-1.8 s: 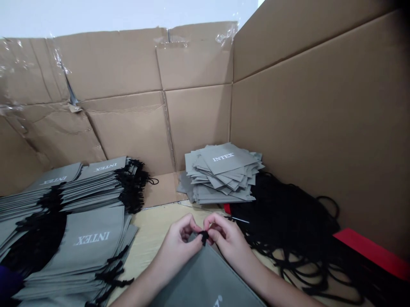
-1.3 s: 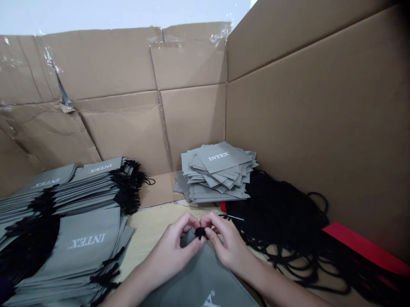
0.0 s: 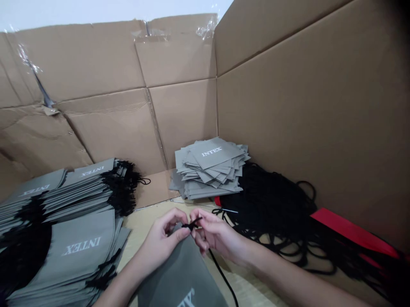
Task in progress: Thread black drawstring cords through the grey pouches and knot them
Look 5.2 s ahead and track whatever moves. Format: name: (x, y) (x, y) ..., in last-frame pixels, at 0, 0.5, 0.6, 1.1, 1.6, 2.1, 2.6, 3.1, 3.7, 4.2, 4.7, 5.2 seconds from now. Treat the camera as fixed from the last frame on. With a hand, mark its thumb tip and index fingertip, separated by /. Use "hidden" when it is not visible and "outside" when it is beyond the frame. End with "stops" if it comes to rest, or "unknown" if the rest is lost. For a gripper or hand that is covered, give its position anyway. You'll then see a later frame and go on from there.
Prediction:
grey INTEX pouch with black drawstring: (181, 280) (180, 284) (181, 282) (181, 282) (176, 283) (176, 281) (179, 283) (179, 285) (172, 292) (176, 294) (164, 297) (167, 297)
black drawstring cord: (191, 226) (188, 225) (188, 222) (188, 223) (189, 220) (188, 220) (192, 227) (191, 231) (194, 240) (194, 239) (195, 232) (196, 231)
left hand: (191, 228)/(187, 227) (191, 227)/(186, 219) (190, 225)/(184, 225) (191, 225)/(188, 229) (189, 223)/(189, 227) (189, 223)/(186, 229) (191, 229)/(182, 236) (188, 232)/(179, 239) (196, 233)/(190, 244) (196, 235)/(184, 247) (196, 233)/(188, 245) (195, 235)/(185, 244)
right hand: (198, 216)/(195, 221) (192, 217)/(191, 222) (192, 216)/(190, 220) (194, 218)/(189, 219) (195, 215)/(190, 215) (197, 216)/(189, 213) (190, 235)/(186, 228) (194, 234)/(195, 229) (189, 247)/(195, 239) (194, 248)/(202, 236) (197, 238)/(192, 233) (200, 239)/(192, 237)

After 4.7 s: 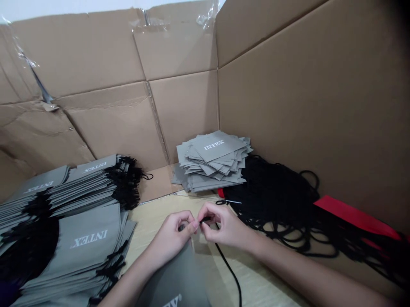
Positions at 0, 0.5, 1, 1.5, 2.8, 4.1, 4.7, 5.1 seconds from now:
grey INTEX pouch with black drawstring: (174, 281) (177, 282) (172, 280) (165, 275) (165, 275) outside outside outside
black drawstring cord: (201, 222) (202, 220) (202, 220) (191, 213) (194, 224) (189, 264) (182, 255) (180, 254)
left hand: (203, 222)/(196, 234) (202, 224)/(193, 233) (197, 225)/(187, 235) (195, 214)/(193, 226) (191, 223)/(185, 244) (188, 261)/(185, 285) (183, 262)/(181, 265) (180, 259)/(174, 269)
right hand: (203, 228)/(198, 222) (206, 229)/(199, 226) (206, 227)/(200, 223) (201, 205)/(195, 206) (192, 231)/(193, 223) (186, 275)/(187, 266) (187, 240)/(192, 267) (183, 247)/(194, 262)

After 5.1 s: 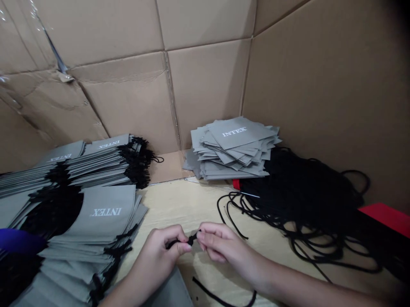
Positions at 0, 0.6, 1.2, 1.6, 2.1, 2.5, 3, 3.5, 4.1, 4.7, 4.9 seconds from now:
grey INTEX pouch with black drawstring: (172, 293) (167, 290) (171, 288) (171, 292) (170, 293) (173, 287) (177, 284) (198, 286) (225, 288) (98, 204) (101, 207)
black drawstring cord: (191, 240) (194, 241) (192, 239) (197, 244) (196, 247) (195, 244) (193, 250) (196, 261) (207, 217) hidden hidden
left hand: (191, 244)/(184, 253) (197, 244)/(183, 253) (191, 242)/(183, 248) (197, 249)/(191, 251) (198, 251)/(193, 256) (199, 250)/(195, 260) (198, 253)/(196, 265) (198, 259)/(199, 271) (184, 283)/(197, 284) (87, 230)/(92, 221) (91, 232)/(95, 229)
right hand: (195, 233)/(206, 250) (205, 234)/(207, 245) (204, 213)/(204, 237) (193, 228)/(214, 249) (188, 251)/(197, 249) (190, 251)/(196, 244) (189, 256)/(198, 250) (197, 264)/(203, 254) (210, 199)/(212, 201) (201, 215)/(200, 219) (197, 229)/(196, 231)

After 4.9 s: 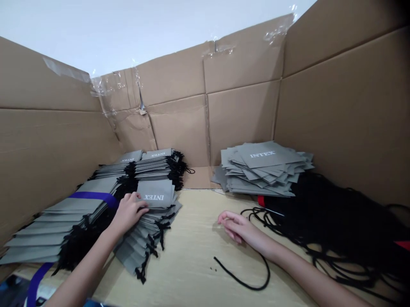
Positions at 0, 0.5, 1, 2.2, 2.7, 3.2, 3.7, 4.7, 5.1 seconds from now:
stack of grey pouches with drawstrings: (147, 225) (150, 226) (152, 227) (153, 227) (152, 229) (152, 227) (152, 228) (151, 220) (160, 205)
left hand: (147, 208)/(148, 208) (150, 209)/(153, 213) (153, 205)/(157, 208) (158, 213)/(160, 207) (156, 213)/(159, 208) (155, 224)/(158, 214) (155, 221)/(158, 215) (155, 235)/(163, 205) (152, 214)/(154, 197)
right hand: (221, 221)/(220, 225) (187, 244)/(178, 244) (174, 251)/(161, 243) (167, 213)/(162, 202) (162, 231)/(158, 204) (166, 218)/(158, 212) (163, 230)/(155, 210) (165, 222)/(159, 201) (167, 204)/(165, 179)

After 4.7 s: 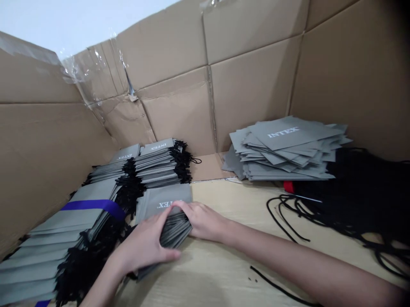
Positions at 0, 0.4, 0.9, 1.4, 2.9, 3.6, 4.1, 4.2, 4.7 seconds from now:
stack of grey pouches with drawstrings: (163, 225) (173, 208) (164, 203) (166, 207) (166, 222) (170, 225) (167, 217) (168, 217) (183, 216)
left hand: (173, 245)/(175, 207) (165, 221)/(163, 199) (145, 205)/(139, 198) (144, 212)/(139, 201) (141, 227)/(131, 210) (141, 224)/(139, 214) (154, 208)/(146, 197) (156, 207)/(149, 195) (166, 224)/(161, 207)
right hand: (181, 227)/(171, 204) (183, 208)/(176, 178) (199, 207)/(189, 176) (197, 200)/(199, 165) (196, 222)/(188, 190) (189, 223)/(181, 209) (201, 228)/(183, 201) (193, 234)/(184, 201) (200, 199)/(198, 170)

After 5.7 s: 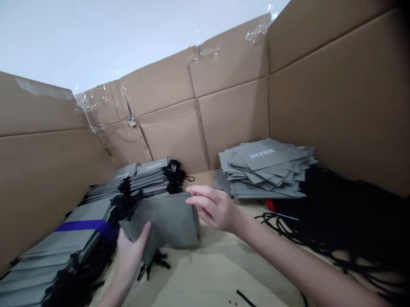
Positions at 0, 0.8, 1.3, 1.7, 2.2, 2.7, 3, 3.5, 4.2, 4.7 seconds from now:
grey INTEX pouch with black drawstring: hidden (153, 217) (162, 214) stops
stack of grey pouches with drawstrings: (161, 223) (152, 227) (168, 213) stops
flat grey INTEX pouches without cords: (263, 154) (263, 154) (263, 154) (263, 154) (258, 162) (261, 155) (264, 161) (255, 154) (264, 158) (263, 160)
left hand: (146, 221)/(137, 216) (160, 247)/(156, 227) (153, 249)/(154, 234) (212, 213)/(211, 199) (256, 168)/(255, 170) (264, 161)/(265, 160) (278, 175)/(275, 166) (249, 162)/(245, 151) (257, 170)/(261, 169) (253, 169)/(259, 165)
right hand: (201, 205)/(188, 204) (276, 168)/(263, 190) (289, 140)/(274, 137) (263, 168)/(256, 160) (267, 157)/(264, 153) (301, 179)/(276, 166) (289, 170)/(292, 174) (293, 152)/(288, 150) (275, 184)/(267, 163) (271, 161)/(268, 162)

